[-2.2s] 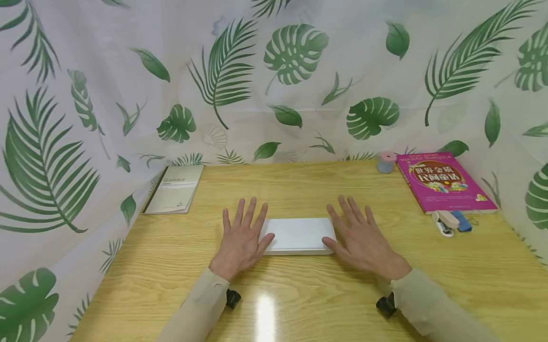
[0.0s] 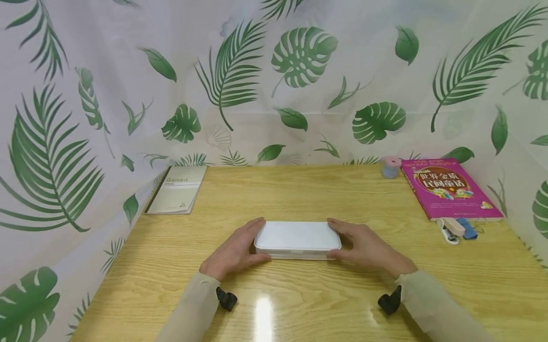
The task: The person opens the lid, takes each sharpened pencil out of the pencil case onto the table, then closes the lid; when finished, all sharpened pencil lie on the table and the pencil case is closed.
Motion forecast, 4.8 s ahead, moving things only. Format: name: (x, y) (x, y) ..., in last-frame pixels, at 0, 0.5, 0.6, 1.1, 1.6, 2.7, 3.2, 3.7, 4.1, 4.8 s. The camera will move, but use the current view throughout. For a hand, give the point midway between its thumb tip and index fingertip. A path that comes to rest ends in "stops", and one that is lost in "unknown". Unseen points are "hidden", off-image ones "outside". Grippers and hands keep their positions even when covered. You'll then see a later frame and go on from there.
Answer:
white plastic pencil case: (297, 239) (298, 239) (298, 239) (300, 235) (299, 230) stops
right hand: (332, 231) (335, 223) (335, 221) (338, 208) (340, 200) (335, 197) (334, 199) (337, 199) (345, 209) (331, 232)

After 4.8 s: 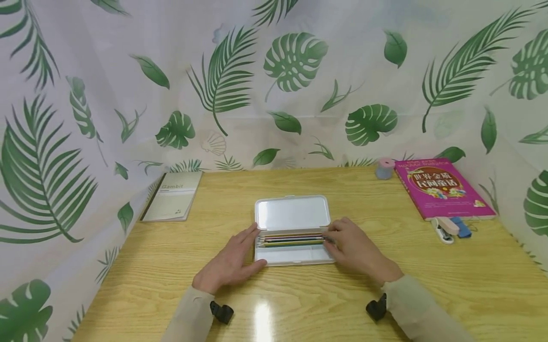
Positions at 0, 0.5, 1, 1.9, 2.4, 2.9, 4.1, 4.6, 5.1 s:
yellow pencil: (295, 243) (295, 243) (294, 241) (302, 237) (350, 223) (394, 223) stops
right hand: (327, 234) (325, 234) (327, 237) (334, 235) (381, 227) (419, 230) (416, 237) (409, 232) (372, 226)

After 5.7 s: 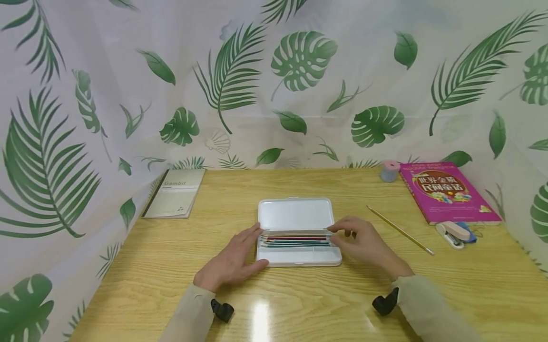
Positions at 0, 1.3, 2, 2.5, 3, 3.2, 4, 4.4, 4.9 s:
teal pencil: hidden hidden (298, 243) (299, 242) (304, 241) (319, 240) (407, 236) (407, 240) (406, 240)
right hand: (335, 230) (327, 237) (330, 239) (330, 237) (336, 236) (350, 235) (428, 242) (423, 247) (421, 250)

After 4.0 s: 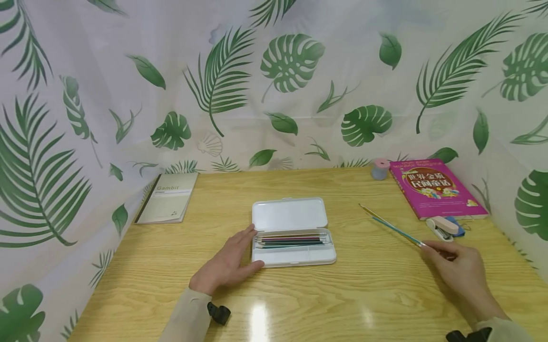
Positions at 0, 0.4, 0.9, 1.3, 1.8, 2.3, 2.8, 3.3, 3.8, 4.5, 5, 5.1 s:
right hand: (419, 237) (415, 242) (413, 245) (412, 245) (398, 234) (349, 226) (320, 233) (322, 234) (322, 236) (325, 237) (328, 237) (331, 238)

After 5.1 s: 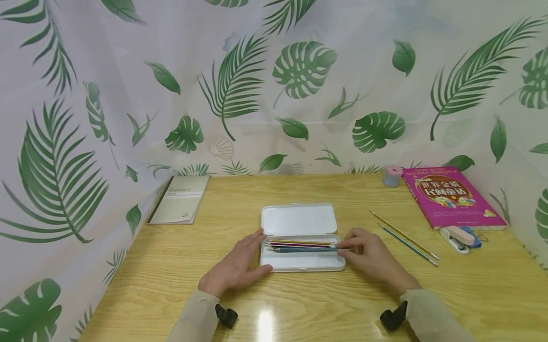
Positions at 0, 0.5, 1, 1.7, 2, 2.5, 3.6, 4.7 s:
teal pencil: (306, 250) (332, 241) (384, 234) (397, 240) (396, 240) (397, 240) (400, 244) (400, 244)
right hand: (341, 244) (363, 242) (406, 243) (419, 253) (418, 255) (419, 254) (350, 237) (329, 241)

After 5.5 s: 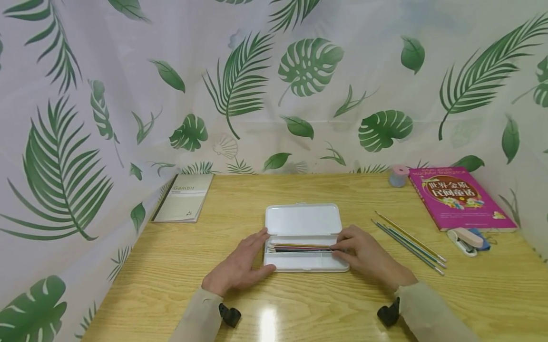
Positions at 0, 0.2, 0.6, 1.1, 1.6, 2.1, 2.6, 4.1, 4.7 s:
black pencil: (304, 250) (304, 250) (305, 251) (307, 250) (325, 245) (363, 242) (398, 247) (400, 248) (388, 242)
right hand: (335, 246) (336, 246) (338, 244) (341, 245) (356, 244) (393, 248) (426, 259) (423, 260) (389, 250)

